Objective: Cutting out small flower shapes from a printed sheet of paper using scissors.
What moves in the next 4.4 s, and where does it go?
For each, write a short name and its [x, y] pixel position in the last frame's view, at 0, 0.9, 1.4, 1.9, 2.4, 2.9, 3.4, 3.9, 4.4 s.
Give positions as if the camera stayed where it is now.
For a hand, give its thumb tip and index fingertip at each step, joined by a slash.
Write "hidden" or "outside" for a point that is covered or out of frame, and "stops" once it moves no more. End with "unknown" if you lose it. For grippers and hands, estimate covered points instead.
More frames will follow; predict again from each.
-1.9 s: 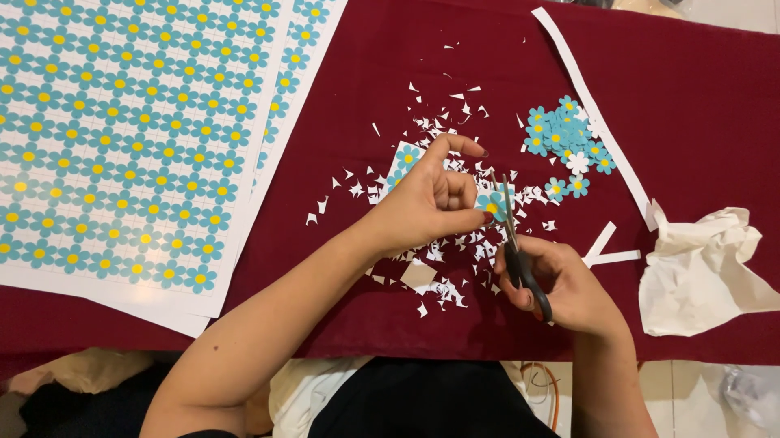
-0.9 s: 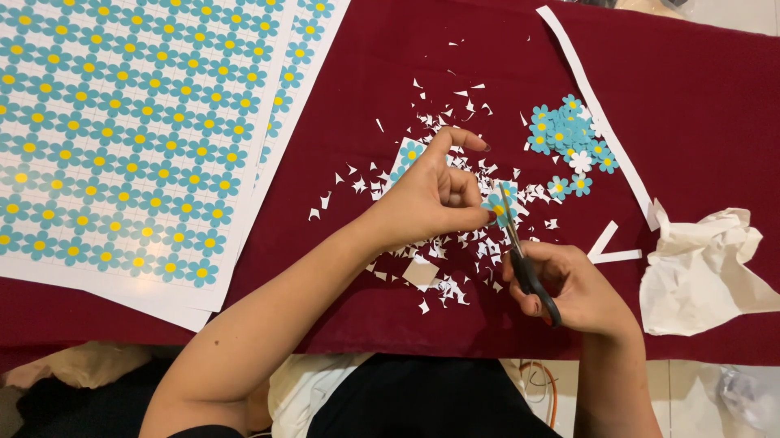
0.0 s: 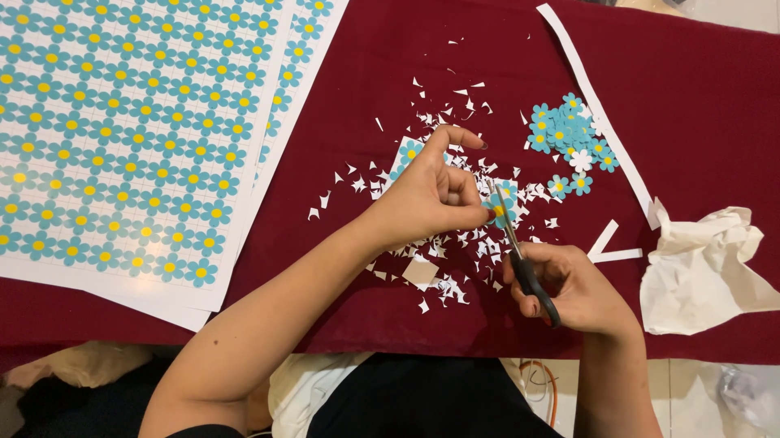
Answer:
black-handled scissors: [517, 255] [515, 258] [597, 208] [602, 204] [513, 254] [501, 258] [499, 256] [501, 255] [504, 252]
blue paper flower with yellow centre: [498, 209] [500, 213] [500, 224] [507, 217] [469, 152] [490, 199] [494, 211] stops
left hand: [482, 218]/[483, 150] [477, 219]/[480, 151] [483, 229]/[493, 179] [508, 233]/[514, 167] [454, 154]/[459, 99] [487, 200]/[514, 174] [481, 214]/[503, 191] [489, 214]/[512, 188] [486, 212]/[509, 159]
right hand: [512, 313]/[509, 291] [511, 313]/[504, 288] [537, 237]/[552, 217] [526, 223]/[556, 205] [525, 313]/[485, 267] [523, 319]/[471, 285] [515, 320]/[475, 289] [516, 324]/[486, 300] [515, 319]/[488, 293]

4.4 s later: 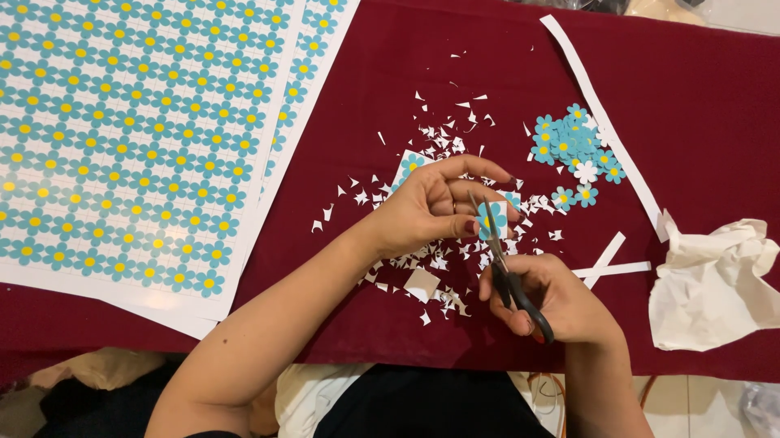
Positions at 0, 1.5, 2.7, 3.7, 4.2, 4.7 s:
black-handled scissors: [502, 266] [600, 231] [536, 236] [491, 226] stops
blue paper flower with yellow centre: [491, 221] [486, 195] [484, 192] [476, 178] [479, 183] [481, 185]
left hand: [482, 227]/[506, 174] [488, 203]/[485, 147] [486, 199]/[477, 145] [473, 179]/[471, 174] [478, 184]/[473, 183] [479, 184]/[470, 183]
right hand: [511, 335]/[487, 307] [519, 247]/[552, 227] [490, 267]/[510, 224] [480, 279]/[473, 234] stops

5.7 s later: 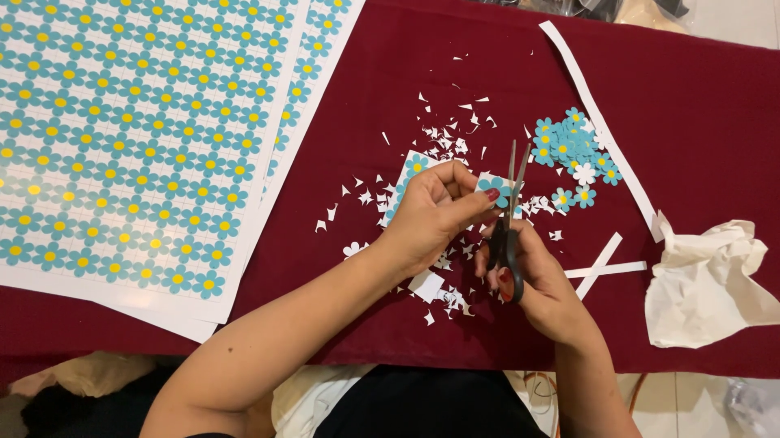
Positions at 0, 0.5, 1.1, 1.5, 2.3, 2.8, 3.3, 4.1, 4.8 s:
black-handled scissors: [508, 223] [511, 229] [512, 232] [512, 231] [513, 232] stops
left hand: [495, 194]/[482, 190] [494, 201]/[484, 192] [491, 201]/[484, 194] [494, 202]/[485, 193] [494, 203]/[486, 196] [492, 205]/[485, 198] [493, 205]/[485, 198] [491, 206]/[481, 183] [490, 204]/[493, 215]
right hand: [494, 271]/[482, 234] [501, 279]/[489, 246] [503, 281]/[490, 247] [502, 278]/[489, 244] [503, 279]/[490, 248] [506, 282]/[494, 253] stops

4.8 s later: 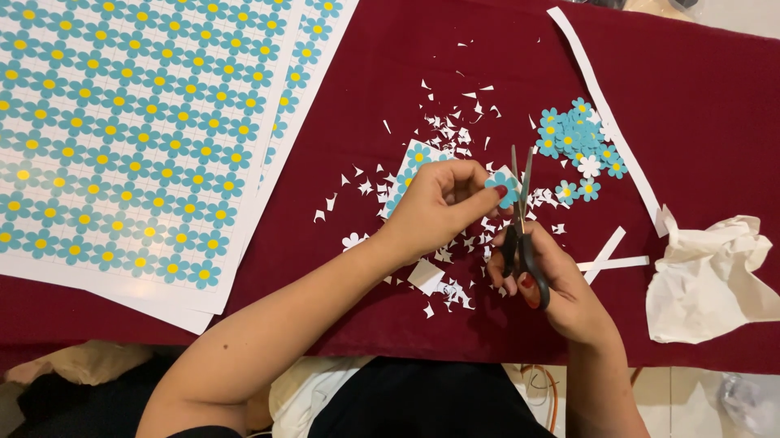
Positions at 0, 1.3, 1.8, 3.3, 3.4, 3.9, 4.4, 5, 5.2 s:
black-handled scissors: [520, 227] [519, 242] [516, 248] [519, 247] [519, 247] [518, 248] [518, 250] [514, 261] [555, 267]
blue paper flower with yellow centre: [502, 189] [503, 200] [501, 205] [503, 201] [504, 201] [504, 201] [505, 203] [503, 198] [492, 173]
left hand: [493, 196]/[497, 206] [496, 204]/[495, 215] [493, 211]/[491, 222] [498, 216]/[495, 230] [498, 218]/[495, 229] [496, 218]/[494, 229] [493, 219]/[492, 229] [489, 214]/[493, 222] [490, 182]/[478, 200]
right hand: [513, 276]/[494, 243] [514, 288]/[499, 262] [516, 295]/[497, 268] [517, 289]/[499, 264] [516, 291]/[499, 264] [517, 294]/[500, 266] [517, 294]/[501, 269] [515, 308]/[496, 279] [558, 313]/[524, 283]

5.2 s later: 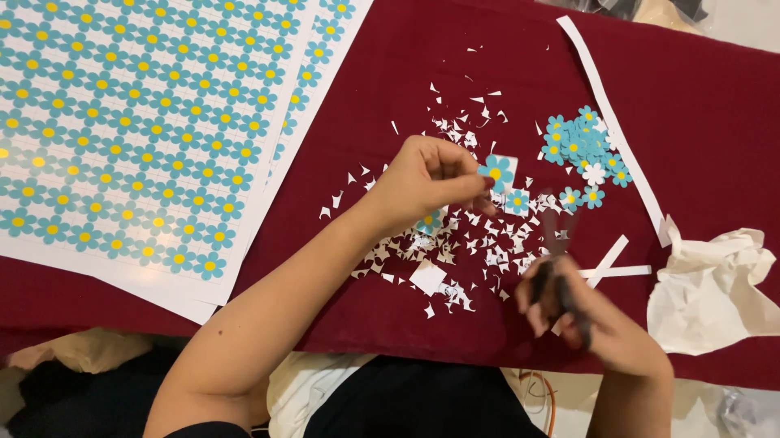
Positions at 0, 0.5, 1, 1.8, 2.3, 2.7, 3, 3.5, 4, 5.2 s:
black-handled scissors: [557, 270] [611, 207] [619, 200] [517, 268] [515, 265] [516, 268] [515, 268] [515, 268] [514, 263] [519, 256]
blue paper flower with yellow centre: [497, 174] [511, 237] [514, 213] [508, 212] [512, 225] [513, 226] [512, 226] [512, 225] [513, 220] [513, 210]
left hand: [495, 183]/[482, 201] [496, 246]/[490, 258] [513, 227]/[529, 166] [501, 214]/[516, 142] [504, 225]/[527, 164] [508, 226]/[529, 170] [509, 226]/[528, 173] [509, 228]/[528, 169] [504, 224]/[525, 157] [504, 221]/[513, 149]
right hand: [558, 316]/[525, 285] [529, 231]/[566, 203] [538, 221]/[570, 187] [526, 320]/[495, 293] [531, 324]/[493, 295] [531, 325]/[498, 301] [533, 330]/[503, 303] [528, 331]/[505, 306] [525, 329]/[504, 303] [517, 320]/[505, 295]

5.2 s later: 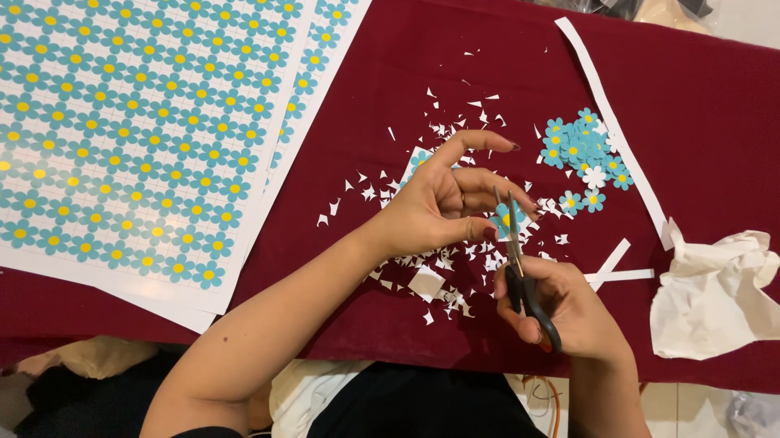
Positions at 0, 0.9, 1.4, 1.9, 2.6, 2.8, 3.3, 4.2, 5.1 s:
black-handled scissors: [516, 264] [532, 275] [522, 274] [523, 272] [518, 256] [518, 255] [526, 277] [618, 110] [641, 107]
blue paper flower with yellow centre: [508, 219] [495, 178] [496, 177] [496, 177] [511, 213] [511, 213] [493, 179] [521, 124] [554, 105]
left hand: [500, 230]/[508, 157] [492, 198]/[477, 122] [491, 195]/[478, 125] [491, 195]/[479, 124] [503, 232]/[498, 141] [504, 233]/[498, 142] [486, 192]/[473, 121] [516, 153]/[530, 95] [513, 165]/[526, 118]
right hand: [513, 330]/[503, 303] [543, 337]/[506, 306] [534, 334]/[501, 307] [536, 331]/[505, 306] [518, 309]/[497, 287] [510, 307]/[498, 286] [498, 315]/[497, 286] [537, 128]/[589, 102] [569, 112]/[619, 93]

